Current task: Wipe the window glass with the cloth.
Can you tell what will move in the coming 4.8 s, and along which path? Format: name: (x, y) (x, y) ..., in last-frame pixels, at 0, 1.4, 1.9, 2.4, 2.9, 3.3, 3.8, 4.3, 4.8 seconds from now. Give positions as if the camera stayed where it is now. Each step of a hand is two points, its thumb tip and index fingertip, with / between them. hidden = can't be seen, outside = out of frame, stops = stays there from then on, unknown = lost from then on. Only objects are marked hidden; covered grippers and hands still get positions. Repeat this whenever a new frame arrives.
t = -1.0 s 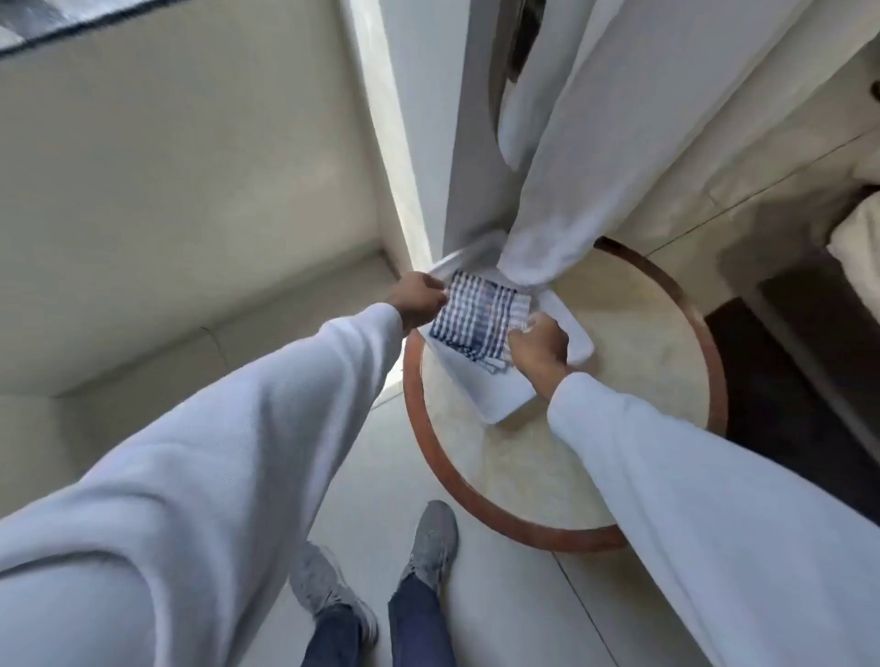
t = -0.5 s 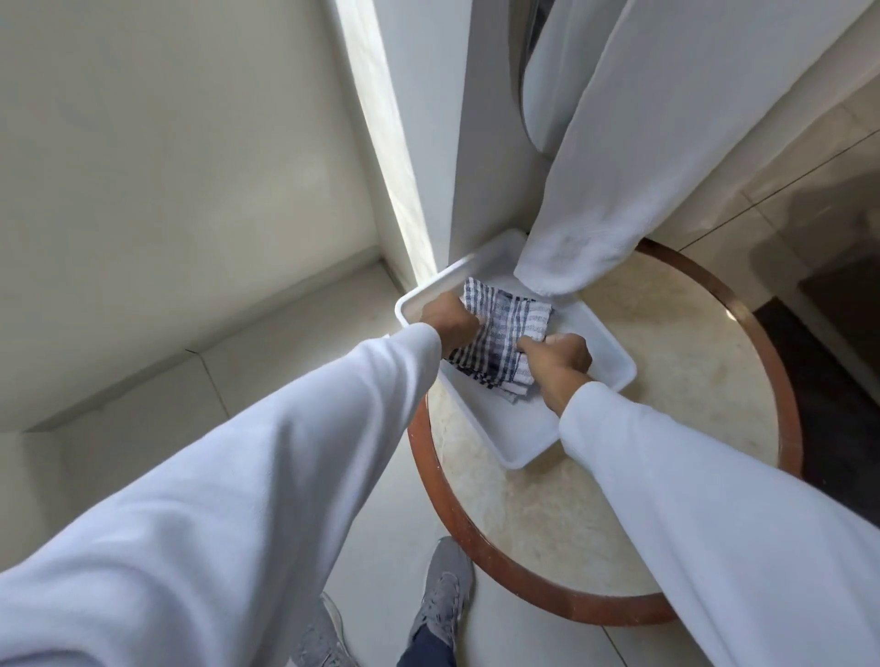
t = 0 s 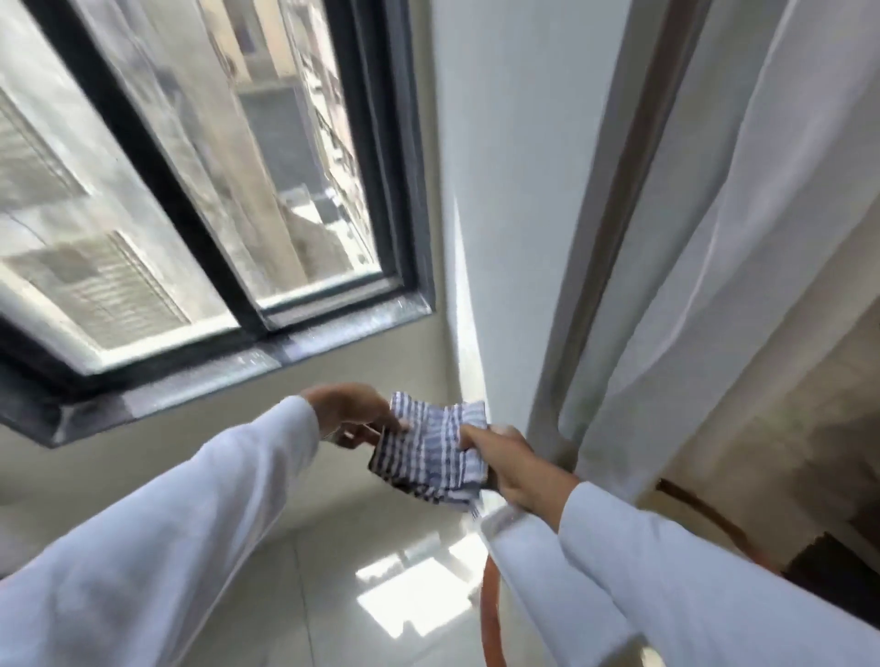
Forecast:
blue and white checkered cloth: (430, 448) outside outside outside outside outside outside outside outside
left hand: (407, 438)/(395, 432) outside outside outside outside outside outside outside outside
right hand: (459, 449)/(453, 445) outside outside outside outside outside outside outside outside

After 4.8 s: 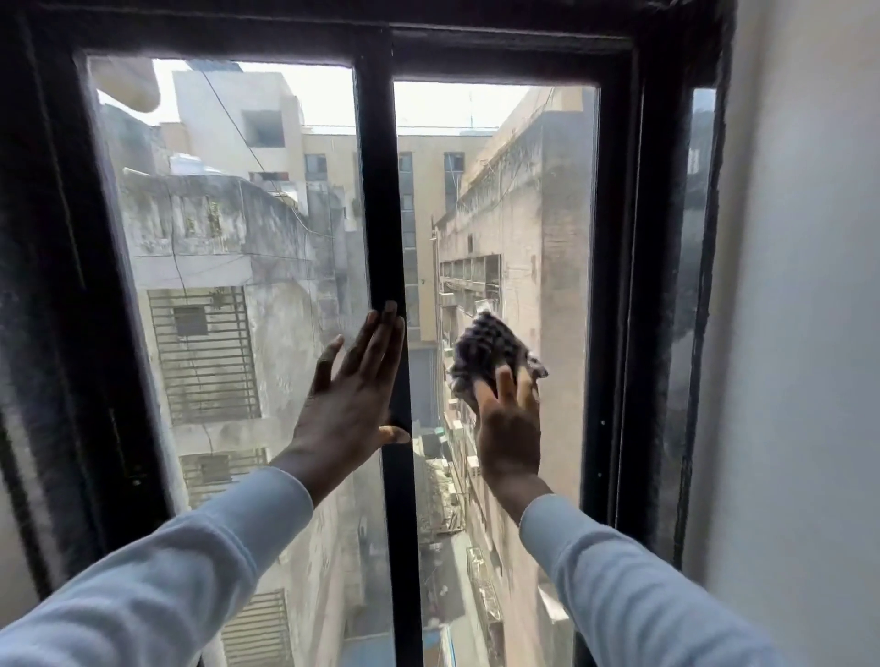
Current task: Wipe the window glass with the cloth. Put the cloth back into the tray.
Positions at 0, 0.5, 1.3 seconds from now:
blue and white checkered cloth: (491, 358) outside outside
left hand: (411, 435)/(391, 318) (508, 590)/(526, 638) outside
right hand: (489, 408)/(481, 383) (587, 606)/(476, 612) outside

